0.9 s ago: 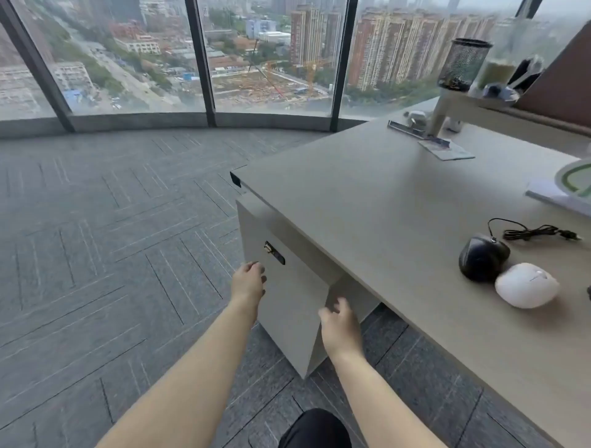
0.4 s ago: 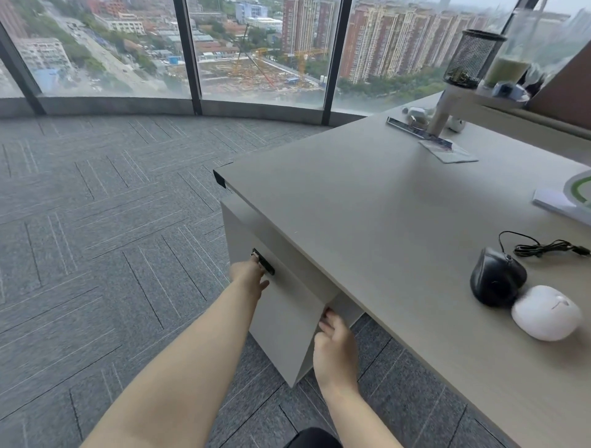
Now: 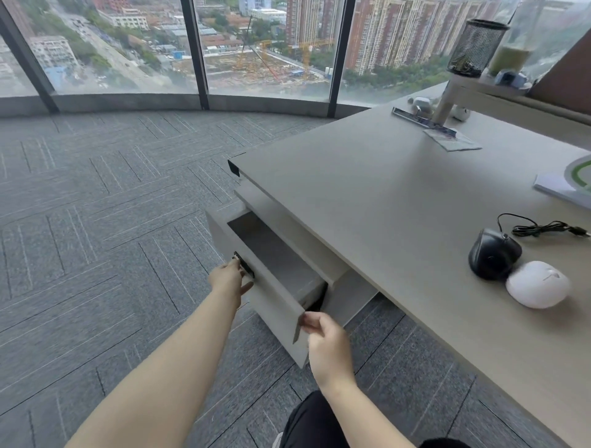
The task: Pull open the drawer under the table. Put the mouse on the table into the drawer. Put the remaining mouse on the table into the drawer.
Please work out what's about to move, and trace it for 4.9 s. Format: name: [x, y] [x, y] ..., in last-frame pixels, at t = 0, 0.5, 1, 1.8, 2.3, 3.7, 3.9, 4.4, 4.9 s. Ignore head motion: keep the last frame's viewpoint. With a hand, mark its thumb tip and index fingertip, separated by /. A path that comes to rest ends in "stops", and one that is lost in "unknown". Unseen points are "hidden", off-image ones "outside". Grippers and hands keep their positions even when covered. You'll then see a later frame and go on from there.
beige cabinet drawer: [268, 263] [229, 302] [219, 305] [212, 305] stops
black wired mouse: [494, 254] [494, 254] [494, 254] [509, 257] [449, 237] [220, 288] [221, 302] [215, 298] [215, 298]
white wireless mouse: [537, 285] [537, 285] [537, 285] [525, 283] [538, 283] hidden hidden [270, 288] [270, 288]
left hand: [241, 262]/[243, 263] [146, 316]/[155, 312] [90, 340]/[101, 343] [504, 256]/[522, 240] [463, 248]/[452, 219] [232, 294]/[214, 277] [221, 272]/[210, 263] [405, 226]/[403, 211] outside
right hand: [312, 337]/[296, 318] [219, 417]/[196, 412] [194, 434]/[177, 410] [556, 273]/[544, 247] [538, 295]/[542, 273] [266, 291]/[261, 267] [263, 272]/[259, 256] [452, 240]/[434, 229] outside

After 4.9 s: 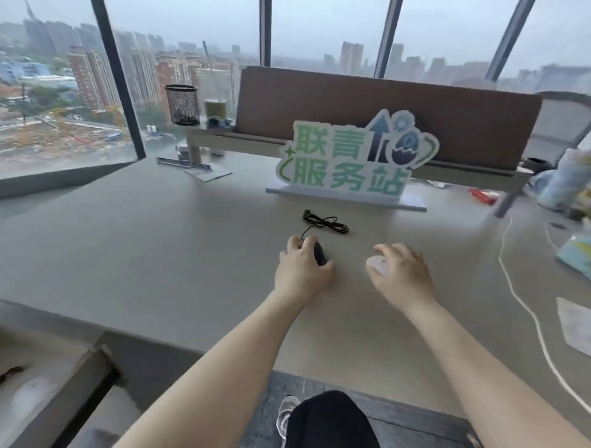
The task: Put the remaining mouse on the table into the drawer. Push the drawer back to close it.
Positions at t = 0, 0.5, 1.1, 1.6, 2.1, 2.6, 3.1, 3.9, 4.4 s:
beige cabinet drawer: [42, 393] [42, 393] [42, 393] [42, 393] [42, 393] [42, 393] outside outside [32, 350]
black wired mouse: [317, 254] [296, 253] outside outside outside outside outside outside hidden
slim white wireless mouse: [379, 266] [354, 266] [43, 268] outside outside outside outside hidden hidden
left hand: [331, 261]/[318, 243] [300, 263]/[300, 250] outside outside outside outside outside outside [22, 358]/[39, 342]
right hand: [370, 268]/[377, 255] [352, 276]/[350, 256] [45, 283]/[31, 240] outside outside outside outside [19, 433]/[64, 406] [84, 364]/[129, 336]

